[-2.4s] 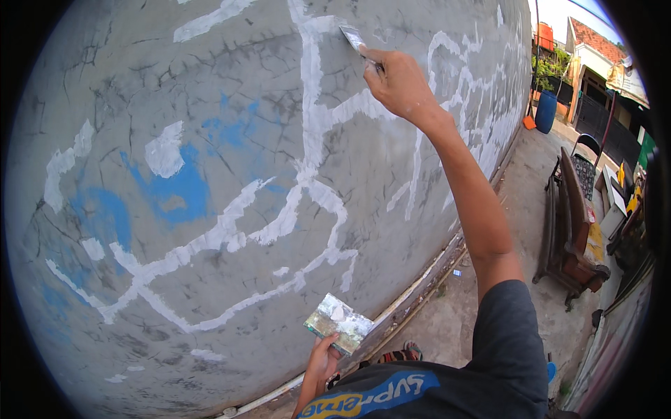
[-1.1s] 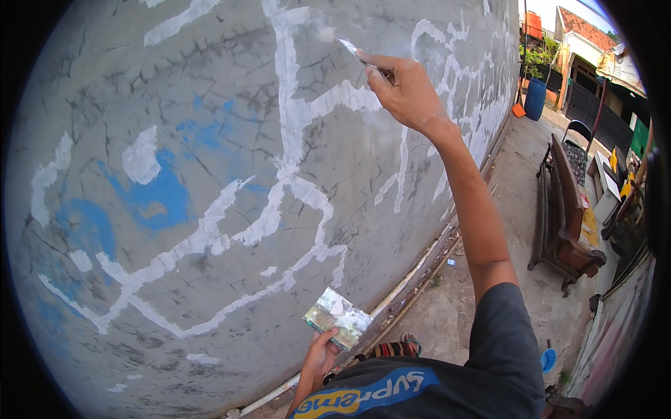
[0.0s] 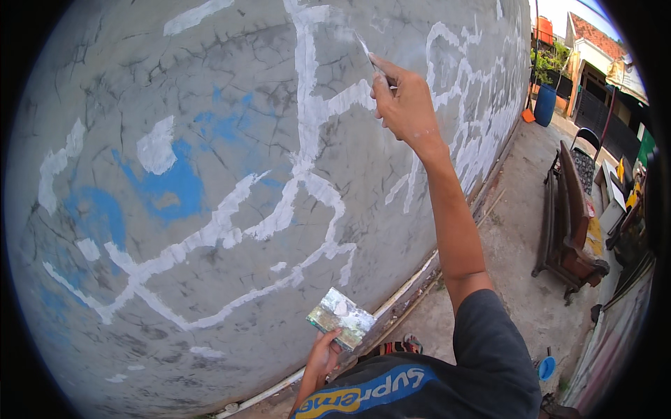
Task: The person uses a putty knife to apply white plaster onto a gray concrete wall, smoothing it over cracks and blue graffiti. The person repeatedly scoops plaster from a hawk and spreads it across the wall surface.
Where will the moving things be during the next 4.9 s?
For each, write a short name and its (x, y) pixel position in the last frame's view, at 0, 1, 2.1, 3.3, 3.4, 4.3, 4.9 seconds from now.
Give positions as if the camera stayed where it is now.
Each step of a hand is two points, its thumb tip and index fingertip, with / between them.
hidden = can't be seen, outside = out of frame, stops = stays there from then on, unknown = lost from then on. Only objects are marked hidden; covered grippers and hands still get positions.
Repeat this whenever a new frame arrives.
putty knife with yellow handle: (372, 59) (365, 78) (418, 290) (506, 304) (510, 302) (496, 296) (499, 291)
plaster-smeared rectangular metal hawk: (341, 318) (341, 323) (343, 324) (453, 336) (460, 338) (456, 332) (454, 337)
left hand: (337, 330)/(336, 317) (337, 336)/(336, 322) (334, 334)/(338, 324) (450, 346)/(442, 327) (456, 345)/(449, 323) (452, 339)/(444, 313) (450, 343)/(435, 318)
right hand: (377, 78)/(372, 58) (372, 94)/(365, 74) (422, 298)/(415, 285) (518, 303)/(509, 297) (522, 299)/(513, 295) (503, 295)/(500, 297) (507, 289)/(504, 285)

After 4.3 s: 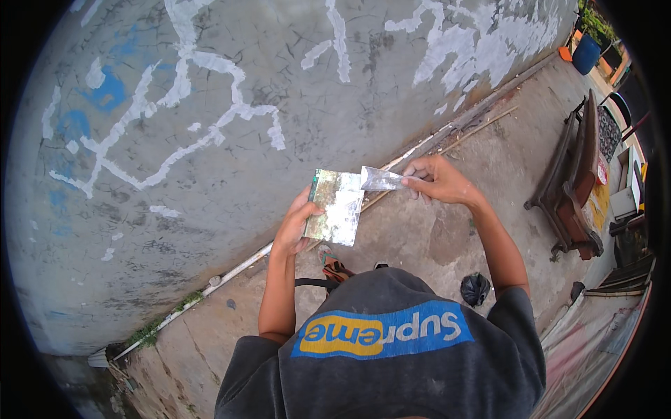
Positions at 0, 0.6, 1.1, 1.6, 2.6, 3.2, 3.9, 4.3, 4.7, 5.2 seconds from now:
putty knife with yellow handle: (396, 181) (403, 176) (405, 182) (403, 180) (391, 183) (397, 174) (405, 200) (404, 193) (395, 206) (396, 182)
plaster-smeared rectangular metal hawk: (335, 206) (337, 213) (340, 207) (341, 206) (332, 211) (337, 206) (337, 210) (340, 202) (345, 199) (336, 191)
left hand: (321, 210)/(330, 182) (323, 215)/(326, 186) (328, 214)/(325, 183) (330, 215)/(325, 183) (324, 222)/(312, 189) (326, 217)/(324, 186) (324, 208)/(330, 182) (328, 199)/(336, 168) (335, 196)/(344, 170) (327, 190)/(327, 166)
right hand: (404, 182)/(405, 185) (413, 177)/(414, 172) (414, 183)/(414, 185) (409, 182)/(412, 187) (398, 186)/(397, 185) (404, 176)/(403, 176) (415, 200)/(405, 192) (413, 189)/(406, 186) (403, 204)/(395, 199) (408, 178)/(393, 170)

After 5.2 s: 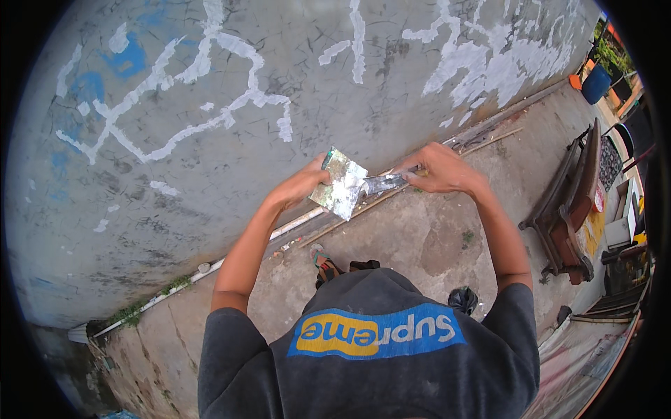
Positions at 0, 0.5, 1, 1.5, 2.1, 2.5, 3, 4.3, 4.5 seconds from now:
putty knife with yellow handle: (398, 180) (381, 177) (369, 191) (406, 212) (345, 176) (258, 124) (149, 16) outside (108, 8)
plaster-smeared rectangular metal hawk: (339, 184) (343, 181) (332, 185) (327, 219) (271, 210) (209, 210) (218, 212) (218, 220) (219, 220)
left hand: (330, 181)/(331, 160) (335, 176)/(338, 157) (324, 181)/(325, 158) (321, 228)/(317, 209) (260, 222)/(269, 206) (195, 213)/(207, 202) (198, 211)/(214, 203) (203, 216)/(220, 212) (203, 216)/(219, 211)
right hand: (410, 177)/(397, 169) (396, 178)/(389, 172) (378, 189)/(369, 181) (409, 211)/(403, 212) (345, 180)/(341, 168) (258, 128)/(261, 108) (145, 24)/outside outside (113, 14)/(116, 3)

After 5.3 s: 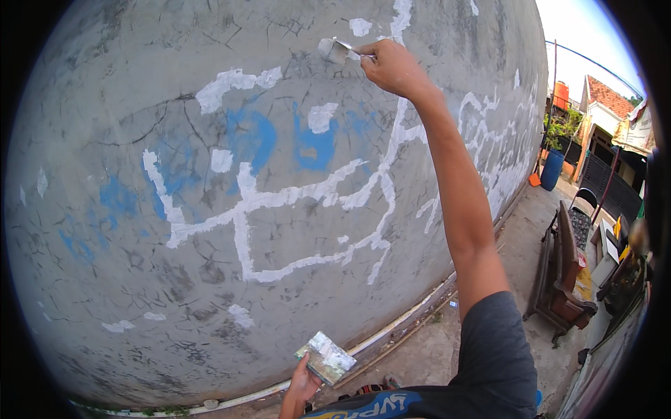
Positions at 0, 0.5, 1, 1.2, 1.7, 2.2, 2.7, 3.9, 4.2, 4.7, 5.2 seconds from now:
putty knife with yellow handle: (354, 49) (356, 63) (359, 51) (351, 83) (332, 61) (326, 51) (328, 33) (310, 80) (310, 42) (307, 51) (306, 69)
right hand: (372, 63)/(362, 56) (361, 84)/(355, 69) (373, 63)/(362, 52) (364, 95)/(353, 81) (342, 79)/(339, 76) (327, 73)/(324, 56) (344, 44)/(335, 38) (318, 103)/(311, 85) (327, 53)/(318, 43) (323, 65)/(313, 50) (316, 91)/(306, 72)

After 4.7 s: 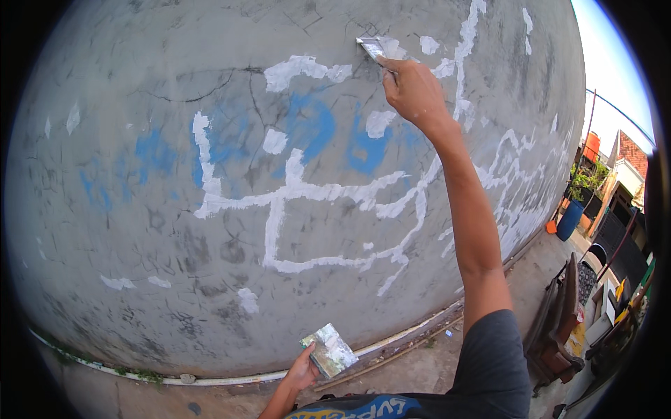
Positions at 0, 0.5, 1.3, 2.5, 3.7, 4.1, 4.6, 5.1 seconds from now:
putty knife with yellow handle: (380, 57) (374, 74) (377, 95) (401, 54) (369, 376) (438, 398) (467, 397) (467, 400)
plaster-smeared rectangular metal hawk: (329, 350) (327, 349) (327, 351) (322, 358) (334, 374) (381, 402) (416, 410) (417, 409)
left hand: (313, 343)/(326, 341) (311, 341)/(324, 340) (310, 344)/(324, 343) (305, 351)/(321, 352) (319, 367)/(330, 363) (373, 397)/(378, 391) (410, 406)/(410, 399) (413, 403)/(411, 396)
right hand: (393, 73)/(385, 57) (379, 97)/(374, 76) (393, 113)/(381, 98) (406, 75)/(401, 61) (374, 374)/(361, 372) (444, 397)/(433, 397) (474, 398)/(462, 396) (473, 401)/(462, 400)

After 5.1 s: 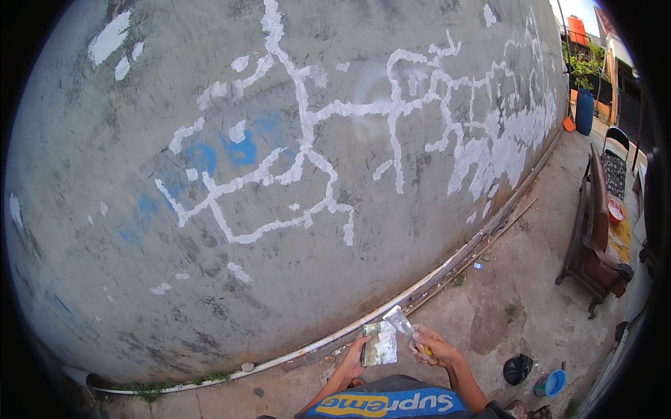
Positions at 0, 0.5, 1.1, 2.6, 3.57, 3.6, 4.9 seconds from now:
putty knife with yellow handle: (411, 333) (409, 335) (412, 335) (438, 331) (434, 323) (436, 323) (426, 322)
plaster-smeared rectangular metal hawk: (380, 344) (376, 341) (376, 335) (392, 324) (388, 324) stops
left hand: (369, 337)/(375, 331) (369, 334)/(374, 329) (364, 328)/(372, 321) (381, 319)/(391, 310) (376, 320)/(389, 313) stops
right hand: (415, 334)/(407, 333) (413, 338)/(405, 338) (417, 336)/(408, 339) (445, 328)/(437, 334) (452, 335)/(435, 321) (454, 334)/(437, 320) (430, 316)/(432, 331)

